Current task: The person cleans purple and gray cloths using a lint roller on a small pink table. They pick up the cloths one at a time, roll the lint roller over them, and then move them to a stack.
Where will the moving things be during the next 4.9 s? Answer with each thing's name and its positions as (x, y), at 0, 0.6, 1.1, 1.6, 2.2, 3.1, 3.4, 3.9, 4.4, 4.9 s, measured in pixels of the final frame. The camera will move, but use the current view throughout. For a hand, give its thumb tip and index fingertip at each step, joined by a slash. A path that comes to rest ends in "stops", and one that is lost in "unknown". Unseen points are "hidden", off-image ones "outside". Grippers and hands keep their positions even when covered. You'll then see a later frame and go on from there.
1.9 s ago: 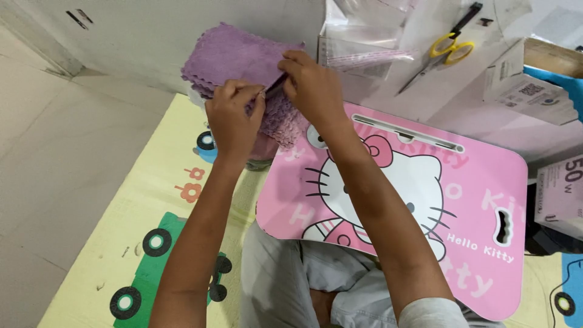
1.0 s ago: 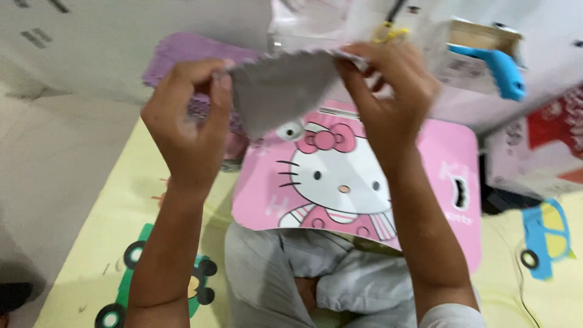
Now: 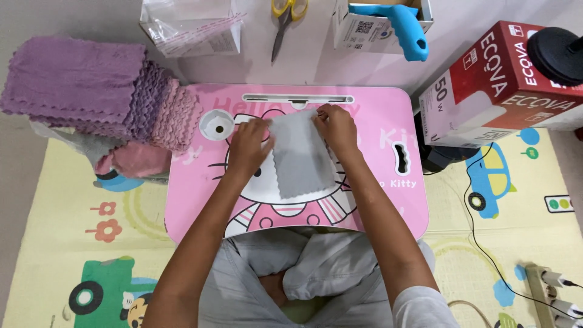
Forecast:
blue lint roller: (397, 17) (378, 12) outside (331, 185) (298, 136) (305, 121) (314, 153) (311, 160) (293, 140) (319, 197)
left hand: (271, 136)/(270, 122) (273, 146)/(272, 129) (272, 146)/(271, 130) (273, 144)/(269, 130) (260, 142)/(259, 127) (269, 145)/(265, 128) (271, 145)/(270, 128) (266, 143)/(264, 125) (250, 138)/(253, 119) (269, 142)/(265, 128)
right hand: (317, 119)/(319, 111) (368, 9)/outside (410, 4)/outside (345, 215)/(342, 193) (305, 157)/(304, 139) (306, 139)/(309, 121) (317, 175)/(317, 154) (321, 180)/(314, 162) (298, 163)/(293, 143) (327, 225)/(317, 201)

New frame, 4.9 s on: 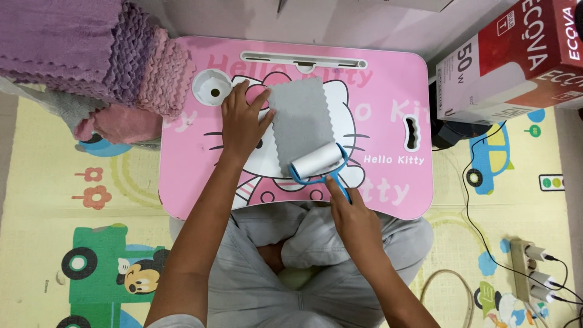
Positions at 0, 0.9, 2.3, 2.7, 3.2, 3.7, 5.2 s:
blue lint roller: (323, 170) (314, 163) (315, 145) (286, 96) (322, 178) (299, 107) (323, 133)
left hand: (272, 109)/(268, 92) (273, 113)/(271, 95) (273, 113)/(270, 92) (246, 102)/(251, 82) (270, 108)/(268, 93) (254, 104)/(257, 85) (278, 117)/(271, 93)
right hand: (335, 202)/(327, 177) (317, 198)/(318, 168) (330, 174)/(322, 151) (296, 120)/(291, 98) (334, 213)/(325, 186) (304, 137)/(304, 112) (326, 165)/(329, 139)

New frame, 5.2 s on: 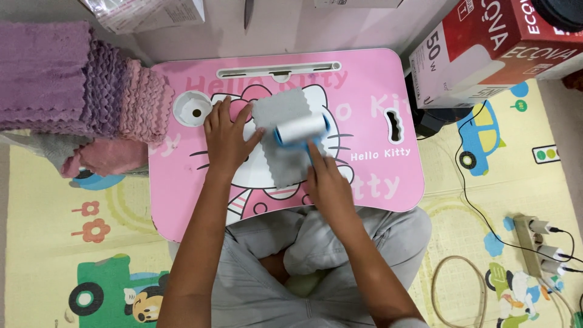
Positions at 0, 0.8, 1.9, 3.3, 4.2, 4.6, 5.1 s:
purple and gray two-sided cloth: (286, 139) (286, 139) (286, 139) (288, 140) (289, 154) stops
blue lint roller: (306, 138) (277, 102) outside outside stops
left hand: (260, 128)/(250, 106) (243, 122)/(244, 106) (251, 124)/(245, 106) (244, 104)/(245, 105) (268, 181)/(267, 178) (269, 181)/(267, 181) (271, 187)/(267, 183)
right hand: (311, 169)/(310, 143) (289, 125)/(283, 104) outside (302, 95)/(299, 90) (323, 159)/(322, 160) (322, 163)/(322, 162) (321, 167)/(321, 167)

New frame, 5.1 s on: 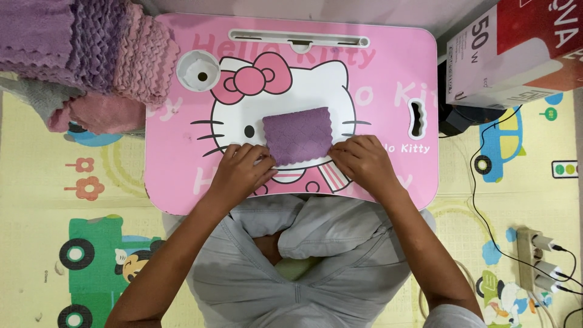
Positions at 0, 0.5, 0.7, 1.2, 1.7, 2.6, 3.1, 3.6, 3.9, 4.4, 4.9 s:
purple and gray two-sided cloth: (298, 137) (311, 122) (309, 117) stops
blue lint roller: outside outside outside outside outside outside (331, 146) (317, 140) (303, 101) (321, 154) (309, 96)
left hand: (274, 168)/(271, 163) (262, 110)/(273, 104) (268, 95)/(282, 88) (263, 98)/(273, 82) (258, 97)/(270, 77) (256, 100)/(268, 81) (281, 113)/(284, 87) (280, 114)/(281, 90) (259, 97)/(267, 80) (283, 117)/(282, 89) (263, 100)/(272, 82)
right hand: (331, 153)/(331, 153) (296, 172)/(301, 162) (273, 165)/(283, 148) (324, 155)/(332, 135) outside outside (339, 179)/(340, 153) (321, 169)/(322, 147) (309, 130)/(309, 107) (325, 187)/(326, 164) (310, 123)/(314, 100)

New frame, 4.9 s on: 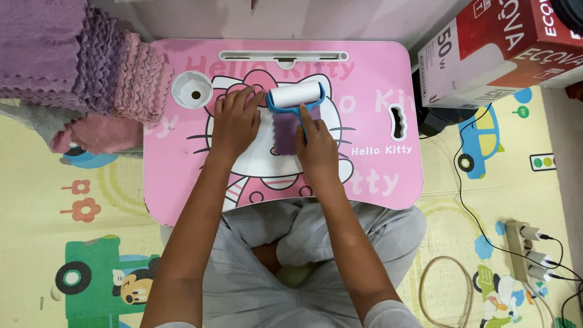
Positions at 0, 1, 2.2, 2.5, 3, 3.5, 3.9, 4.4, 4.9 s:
blue lint roller: (299, 104) (309, 101) (293, 105) (311, 139) (311, 127) (313, 134) (314, 133) (310, 102) (326, 154)
left hand: (256, 110)/(263, 93) (276, 124)/(272, 102) (252, 107)/(262, 90) (272, 116)/(273, 97) (270, 117)/(275, 103) stops
right hand: (302, 128)/(303, 107) (310, 127)/(315, 105) (306, 128)/(297, 107) (320, 168)/(316, 145) (312, 156)/(315, 134) (316, 163)/(319, 140) (318, 160)/(321, 138) (311, 131)/(315, 109) (337, 182)/(334, 159)

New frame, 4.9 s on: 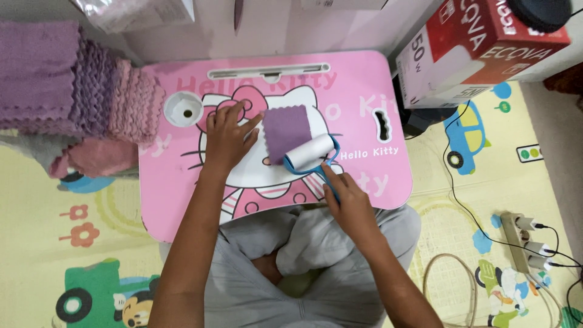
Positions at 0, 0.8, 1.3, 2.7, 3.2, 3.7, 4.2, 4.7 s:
purple and gray two-sided cloth: (287, 133) (287, 133) (287, 133) (287, 134) (290, 140) (292, 145) (292, 147) (290, 136)
blue lint roller: (315, 161) outside outside (395, 8) hidden hidden hidden hidden
left hand: (256, 129)/(261, 119) (256, 131)/(263, 115) (256, 132)/(262, 115) (263, 118)/(264, 114) (266, 129)/(269, 124) (271, 157)/(272, 154) (270, 161)/(271, 158) (261, 138)/(266, 133)
right hand: (326, 187)/(322, 166) outside outside (306, 108)/(303, 103) (315, 122)/(312, 118) (317, 152)/(314, 149) (317, 154)/(315, 154) (299, 165)/(296, 163)

